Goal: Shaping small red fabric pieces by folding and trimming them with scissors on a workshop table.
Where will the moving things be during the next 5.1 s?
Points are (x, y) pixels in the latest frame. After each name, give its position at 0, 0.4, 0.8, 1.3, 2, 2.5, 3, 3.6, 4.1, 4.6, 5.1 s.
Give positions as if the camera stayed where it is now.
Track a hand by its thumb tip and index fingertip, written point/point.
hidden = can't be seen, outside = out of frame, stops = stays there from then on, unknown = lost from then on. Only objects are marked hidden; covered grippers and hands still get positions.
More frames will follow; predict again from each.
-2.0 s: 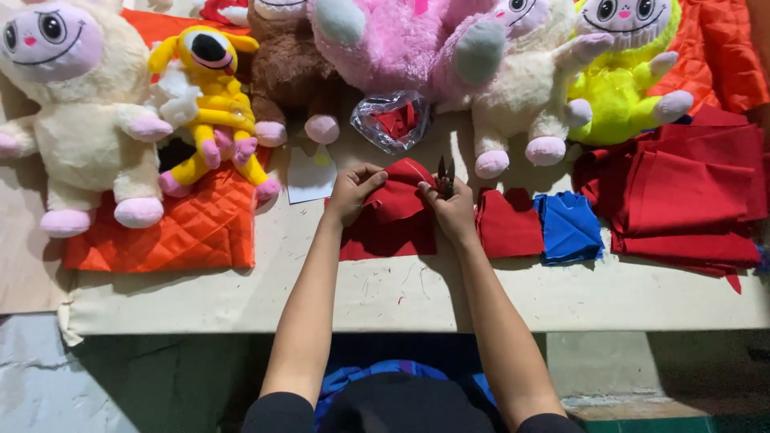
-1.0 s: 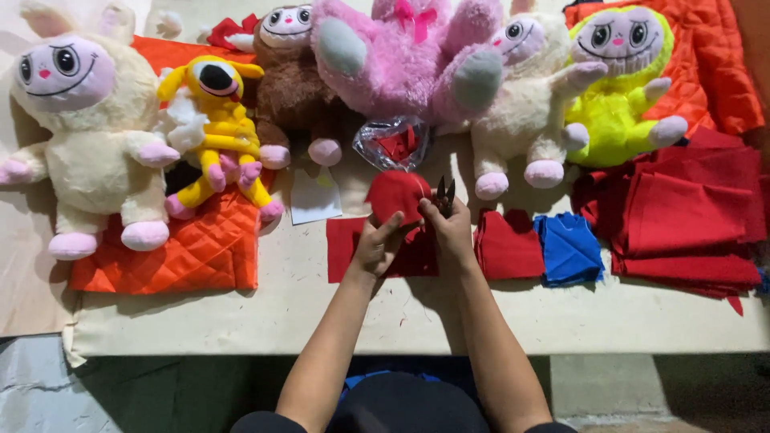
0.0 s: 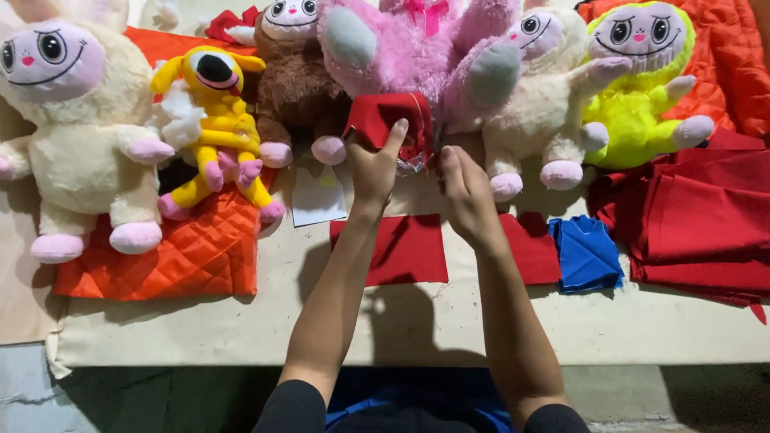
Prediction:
black thread snips: (440, 162) (425, 151) (428, 141) (428, 145) (426, 146) (425, 149) (427, 147) (429, 142) (433, 143) (474, 115) (471, 131)
red fabric piece with chalk outline: (387, 124) (388, 119) (387, 112) (384, 113) (380, 111) (377, 111) (382, 113) (386, 114) (394, 114) (404, 117) (425, 165)
left hand: (413, 122)/(393, 114) (413, 120)/(389, 103) (413, 123)/(383, 100) (403, 121)/(378, 102) (412, 129)/(387, 105) (409, 127)/(380, 103) (420, 133)/(386, 109) (419, 136)/(392, 115) (426, 141)/(398, 113) (429, 145)/(411, 116) (411, 145)/(416, 131)
right hand: (448, 150)/(431, 172) (427, 137)/(420, 170) (438, 127)/(419, 152) (436, 127)/(419, 155) (436, 128)/(418, 157) (432, 130)/(418, 158) (435, 127)/(419, 159) (438, 126)/(422, 159) (441, 126)/(423, 157) (468, 118)/(452, 139) (452, 154)/(449, 146)

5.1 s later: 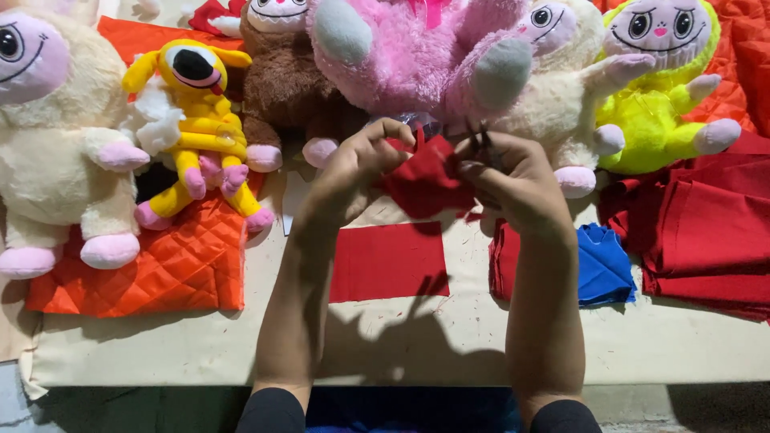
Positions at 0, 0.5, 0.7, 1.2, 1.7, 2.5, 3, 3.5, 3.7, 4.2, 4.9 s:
black thread snips: (479, 141) (460, 149) (471, 156) (462, 173) (455, 169) (450, 163) (449, 161) (447, 160) stops
red fabric piece with chalk outline: (426, 178) (413, 215) (408, 193) (413, 195) (415, 197) (417, 195) (421, 199) stops
left hand: (410, 155)/(417, 139) (414, 187)/(436, 181) (399, 166)/(423, 149) (424, 186)/(432, 151) (429, 188)/(439, 153) (432, 185)/(440, 143) (434, 186)/(438, 139) (438, 191)/(443, 142) (438, 189)/(443, 142) (441, 193)/(445, 145) (434, 184)/(443, 138)
right hand: (457, 166)/(453, 157) (442, 166)/(440, 178) (473, 168)/(452, 168) (468, 153)/(475, 203) (462, 156)/(467, 195) (458, 154)/(463, 190) (452, 149)/(465, 190) (451, 153)/(466, 192) (451, 149)/(467, 189) (448, 150)/(460, 188) (452, 152)/(466, 190)

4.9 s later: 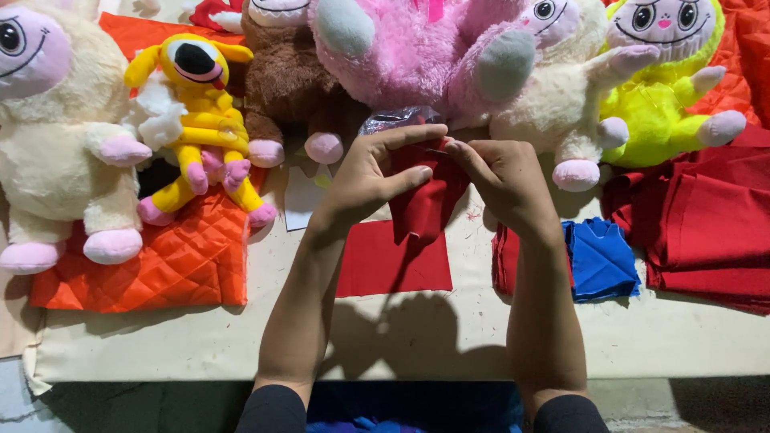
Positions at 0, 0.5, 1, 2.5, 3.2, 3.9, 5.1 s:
black thread snips: (445, 152) (442, 153) (442, 155) (461, 167) (487, 144) (486, 129) (484, 166)
red fabric piece with chalk outline: (426, 192) (428, 195) (431, 199) (435, 206) (449, 221) (413, 199) (419, 206)
left hand: (437, 176)/(445, 129) (443, 186)/(451, 135) (445, 189)/(451, 131) (443, 198)/(449, 128) (453, 209)/(463, 116) (428, 189)/(435, 135) (433, 204)/(443, 139)
right hand: (454, 145)/(468, 183) (449, 144)/(466, 182) (443, 144)/(461, 184) (459, 158)/(469, 204) (483, 159)/(479, 173) (495, 126)/(479, 143) (489, 150)/(484, 191)

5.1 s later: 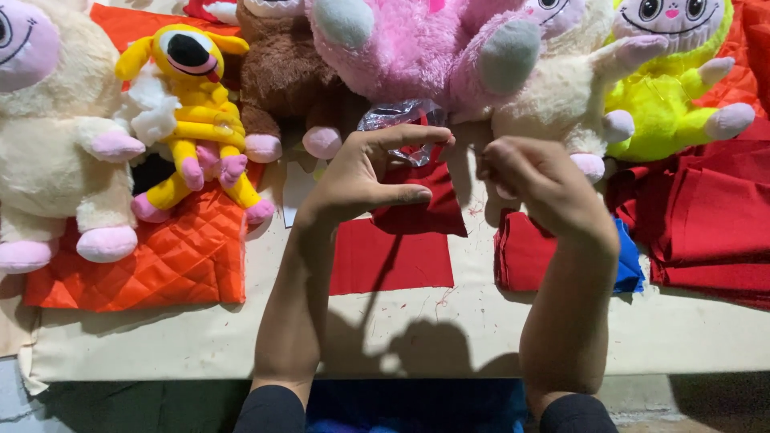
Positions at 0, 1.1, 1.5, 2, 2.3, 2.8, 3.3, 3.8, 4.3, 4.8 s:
black thread snips: (487, 162) (518, 139) (503, 128) (483, 122) (468, 133) (442, 148) (434, 151) (458, 147) (442, 147) (470, 126)
red fabric piece with chalk outline: (421, 204) (380, 246) stops
narrow red fabric strip: (438, 149) (476, 164) (460, 148) (435, 166) (400, 161) (402, 167) (407, 173) (415, 167) (416, 170) (412, 185)
left hand: (435, 201)/(445, 135) (453, 197)/(463, 138) (456, 179)/(458, 117) (443, 167)/(444, 154) (401, 144)/(413, 128) (405, 160)/(420, 118) (410, 175)/(429, 133) (419, 176)/(432, 124) (425, 177)/(435, 124) (421, 185)/(433, 133)
right hand: (492, 145)/(487, 188) (463, 167)/(467, 160) (446, 126)/(458, 130) (448, 136)/(444, 130) (472, 112)/(454, 154) (440, 134)/(446, 172) (435, 144)/(444, 170) (457, 127)/(464, 171) (447, 138)/(443, 163) (442, 148)/(439, 123)

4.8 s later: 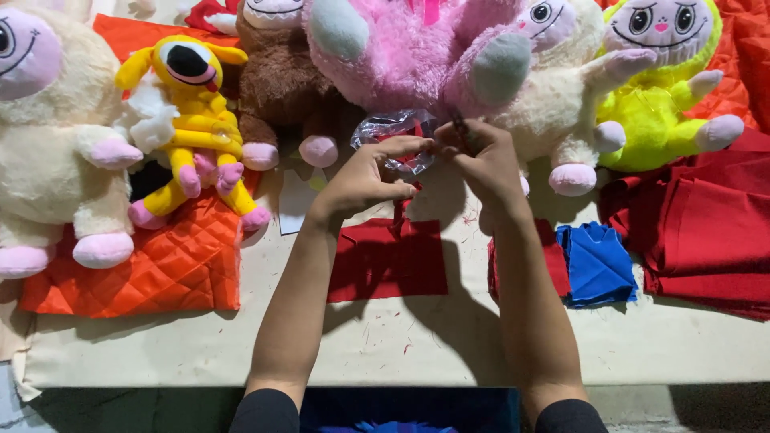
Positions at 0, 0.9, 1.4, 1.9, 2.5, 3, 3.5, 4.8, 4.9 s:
black thread snips: (463, 135) (426, 140) (448, 139) (453, 161) (447, 160) (442, 159) (439, 161) (463, 149) (481, 129)
narrow red fabric strip: (407, 192) (397, 171) (404, 172) (400, 175) (407, 175) (409, 174) (412, 175) stops
left hand: (415, 192)/(428, 142) (402, 173)/(413, 116) (405, 179)/(421, 152) (404, 169)/(423, 141) (413, 176)/(427, 135) (414, 175)/(426, 133) (420, 179)/(428, 133) (415, 179)/(424, 128) (421, 183)/(432, 134)
right hand: (436, 157)/(433, 132) (417, 135)/(422, 173) (420, 156)/(422, 152) (454, 155)/(461, 192) (450, 156)/(457, 185) (447, 154)/(448, 178) (440, 156)/(439, 179) (461, 149)/(457, 160) (445, 154)/(445, 129)

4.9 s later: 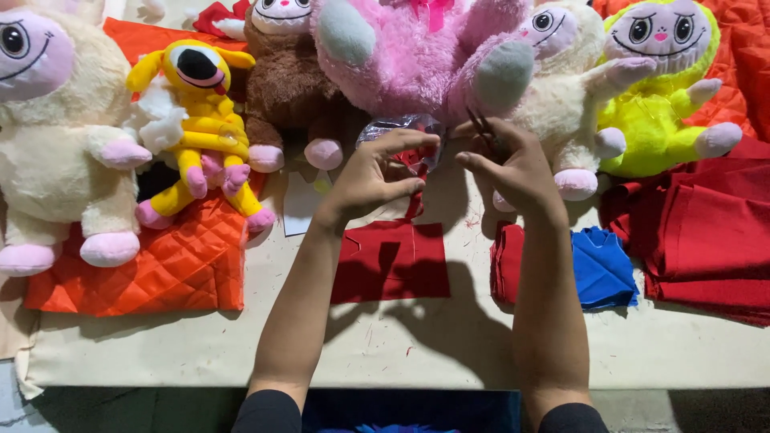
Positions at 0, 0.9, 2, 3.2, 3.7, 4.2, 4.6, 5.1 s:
black thread snips: (484, 132) (454, 140) (449, 165) (436, 166) (487, 131) (461, 137) (428, 150) (452, 141)
narrow red fabric strip: (417, 180) (398, 169) (409, 173) (423, 172) (428, 179) (417, 169) (404, 167) (417, 170)
left hand: (425, 185)/(436, 137) (400, 172)/(405, 119) (411, 169)/(423, 133) (427, 180)/(435, 131) (431, 188)/(439, 135) (411, 179)/(422, 119) (401, 178)/(407, 107) (417, 183)/(424, 124)
right hand: (449, 157)/(449, 132) (429, 146)/(425, 144) (450, 155)/(457, 190) (440, 162)/(444, 187) (453, 149)/(456, 133) (427, 153)/(433, 145) (405, 159)/(408, 168) (424, 155)/(427, 158)

